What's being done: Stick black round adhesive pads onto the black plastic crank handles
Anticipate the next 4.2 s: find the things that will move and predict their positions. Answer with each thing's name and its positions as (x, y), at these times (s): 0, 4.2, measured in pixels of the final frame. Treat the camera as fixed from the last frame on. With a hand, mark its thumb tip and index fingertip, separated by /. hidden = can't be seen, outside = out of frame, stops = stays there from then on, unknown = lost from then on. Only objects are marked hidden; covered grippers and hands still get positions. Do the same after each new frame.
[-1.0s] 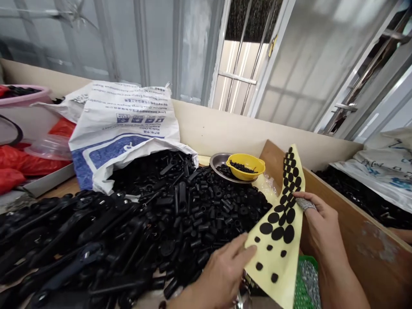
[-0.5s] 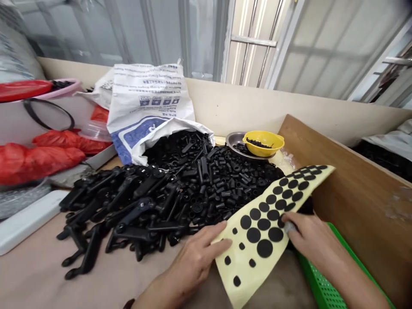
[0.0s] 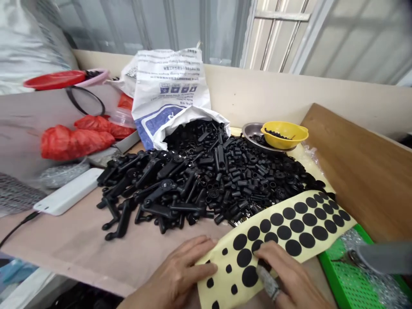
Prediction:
yellow sheet of black adhesive pads: (277, 239) (289, 243)
left hand: (199, 271)/(215, 269) (315, 252)/(322, 242)

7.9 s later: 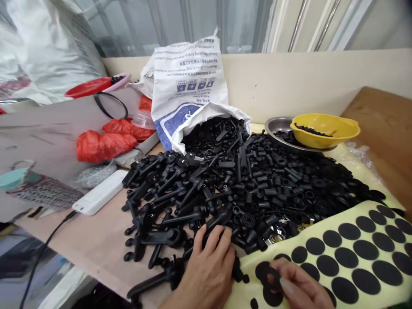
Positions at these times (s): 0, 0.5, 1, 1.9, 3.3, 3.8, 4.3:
black plastic crank handle: (234, 266) (263, 288) (277, 303) (275, 298) (264, 306) outside hidden
black round adhesive pad: hidden hidden hidden (291, 307) outside hidden hidden
left hand: (238, 270)/(233, 252) (256, 292)/(269, 258) outside/(286, 280) outside/(291, 296) outside outside unknown

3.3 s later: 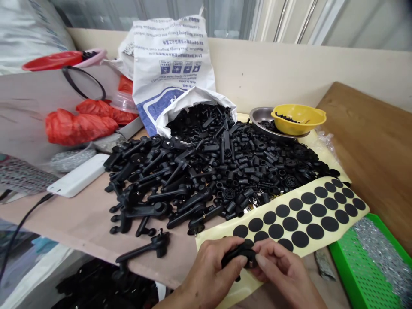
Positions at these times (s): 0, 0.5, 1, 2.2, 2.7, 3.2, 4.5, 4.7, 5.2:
black plastic crank handle: (237, 253) (223, 292) hidden hidden hidden hidden hidden hidden hidden
black plastic crank handle: (144, 249) (144, 249) (144, 249) (144, 249) (144, 249) (167, 257) (248, 264) stops
black round adhesive pad: hidden (246, 248) (246, 248) (245, 254) hidden hidden (261, 267) stops
left hand: (245, 257)/(251, 257) (231, 271)/(236, 276) unknown
right hand: (257, 254)/(258, 264) (232, 271)/(221, 275) (256, 248)/(250, 244) (255, 250)/(251, 253) unknown

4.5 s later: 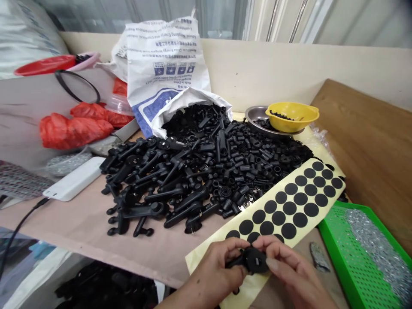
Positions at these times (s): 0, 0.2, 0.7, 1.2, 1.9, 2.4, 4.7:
black plastic crank handle: (245, 259) (244, 259) (242, 259) (239, 256) (211, 268) hidden hidden
black plastic crank handle: (202, 217) (202, 217) (202, 217) (202, 217) (202, 217) (202, 217) (222, 239)
left hand: (246, 275)/(252, 253) (243, 272)/(253, 254) (239, 272)/(252, 253) (248, 259)/(252, 257) (223, 269)/(227, 255) unknown
right hand: (267, 258)/(266, 267) (266, 257)/(271, 270) (262, 257)/(267, 270) (261, 255)/(262, 269) (229, 263)/(214, 254) (246, 244)/(237, 238) unknown

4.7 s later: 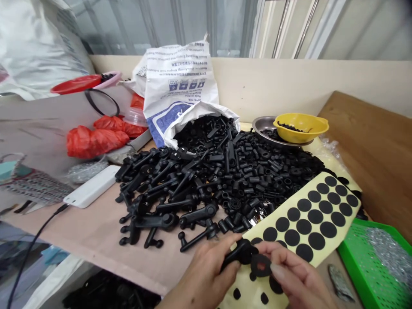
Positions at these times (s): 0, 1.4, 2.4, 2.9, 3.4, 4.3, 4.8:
yellow sheet of black adhesive pads: (296, 232) (296, 232) (296, 232) (296, 232) (282, 247) (295, 246) (299, 250)
black plastic crank handle: (233, 255) (241, 265) (238, 274) hidden hidden hidden hidden
black round adhesive pad: hidden (252, 268) (247, 275) hidden hidden hidden hidden
left hand: (233, 261)/(243, 244) (235, 276)/(248, 276) (248, 278)/(248, 271) outside/(153, 308) (264, 304)/(256, 288) (267, 297)/(263, 269) (230, 267)/(238, 254)

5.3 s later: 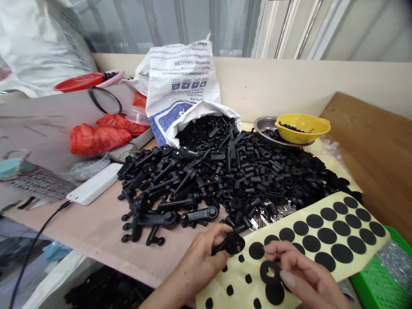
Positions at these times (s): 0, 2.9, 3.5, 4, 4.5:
black plastic crank handle: (225, 245) outside outside outside hidden
black round adhesive pad: (271, 272) outside outside hidden hidden
left hand: (226, 257)/(235, 241) outside/(249, 308) outside/(228, 299) (178, 274)/(186, 284) (135, 301)/(144, 304)
right hand: (281, 270)/(284, 283) outside/(253, 284) outside/(231, 307) unknown

